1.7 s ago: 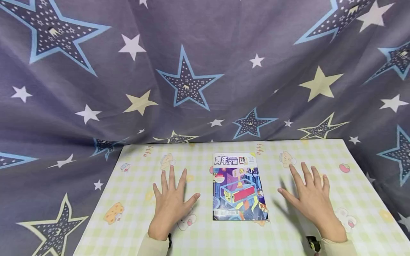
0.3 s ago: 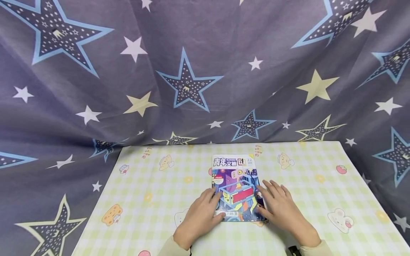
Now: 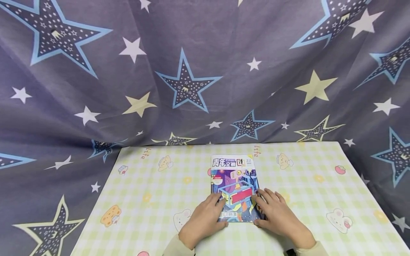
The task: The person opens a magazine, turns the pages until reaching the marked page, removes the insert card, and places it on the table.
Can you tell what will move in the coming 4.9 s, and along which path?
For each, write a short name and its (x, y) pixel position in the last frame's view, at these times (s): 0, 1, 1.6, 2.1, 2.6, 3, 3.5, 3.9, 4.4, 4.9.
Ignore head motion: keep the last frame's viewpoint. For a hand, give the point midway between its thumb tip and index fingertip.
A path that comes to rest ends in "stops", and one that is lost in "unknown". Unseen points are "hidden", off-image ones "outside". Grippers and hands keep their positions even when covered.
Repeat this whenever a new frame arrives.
colorful magazine: (237, 188) (236, 187) (234, 185) (222, 186) (211, 188) stops
left hand: (222, 208) (222, 207) (213, 188) (185, 195) (155, 208) (152, 207) (165, 198) (191, 193) (216, 189) (215, 189)
right hand: (246, 207) (244, 191) (223, 190) (232, 201) (239, 209) (242, 208) (250, 193) (243, 196) (232, 197) (228, 198)

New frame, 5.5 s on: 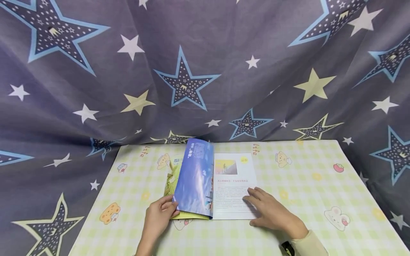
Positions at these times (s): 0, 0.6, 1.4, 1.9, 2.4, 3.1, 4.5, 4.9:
left hand: (172, 197) (156, 204) (157, 200) (188, 191) (215, 184) (195, 188) (152, 205) (169, 193)
right hand: (241, 209) (243, 208) (248, 193) (236, 187) (226, 189) (235, 201) (246, 191) (238, 186)

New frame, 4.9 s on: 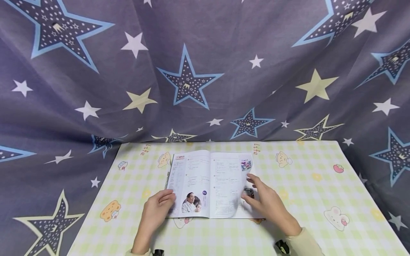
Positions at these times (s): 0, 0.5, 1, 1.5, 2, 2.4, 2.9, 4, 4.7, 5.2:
left hand: (170, 192) (208, 189) (212, 190) (180, 192) (161, 197) (157, 200) (155, 199) (200, 186) (205, 190) (172, 196)
right hand: (239, 185) (227, 189) (224, 191) (233, 199) (237, 206) (237, 206) (242, 195) (233, 182) (227, 191) (237, 207)

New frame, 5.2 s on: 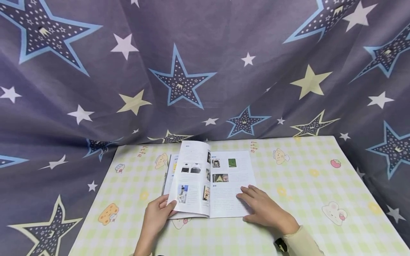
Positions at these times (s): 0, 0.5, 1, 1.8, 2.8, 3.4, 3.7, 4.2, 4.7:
left hand: (170, 197) (157, 201) (158, 197) (198, 187) (181, 191) (156, 202) (152, 200) (160, 195) (169, 192)
right hand: (234, 206) (236, 205) (241, 191) (228, 186) (233, 197) (237, 204) (237, 205) (241, 194) (236, 204)

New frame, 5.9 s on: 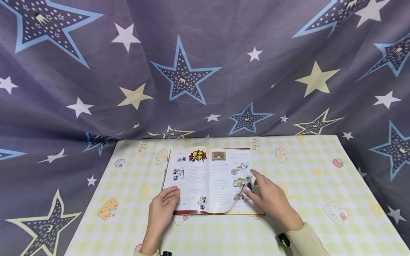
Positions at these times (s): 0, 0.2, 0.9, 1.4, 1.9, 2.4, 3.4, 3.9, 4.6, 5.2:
left hand: (174, 188) (183, 185) (203, 184) (160, 192) (164, 188) (181, 187) (202, 186) (165, 191) (156, 192) (174, 188)
right hand: (241, 180) (235, 180) (221, 188) (223, 203) (232, 199) (244, 181) (220, 185) (221, 200) (231, 199) (242, 182)

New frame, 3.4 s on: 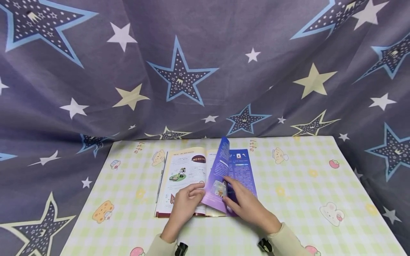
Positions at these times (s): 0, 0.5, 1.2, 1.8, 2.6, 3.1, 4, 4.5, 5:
left hand: (199, 188) (162, 193) (152, 194) (171, 189) (202, 187) (178, 191) (152, 195) (155, 193) (179, 186)
right hand: (218, 186) (219, 202) (228, 201) (240, 183) (217, 187) (216, 196) (223, 203) (239, 185) (228, 183)

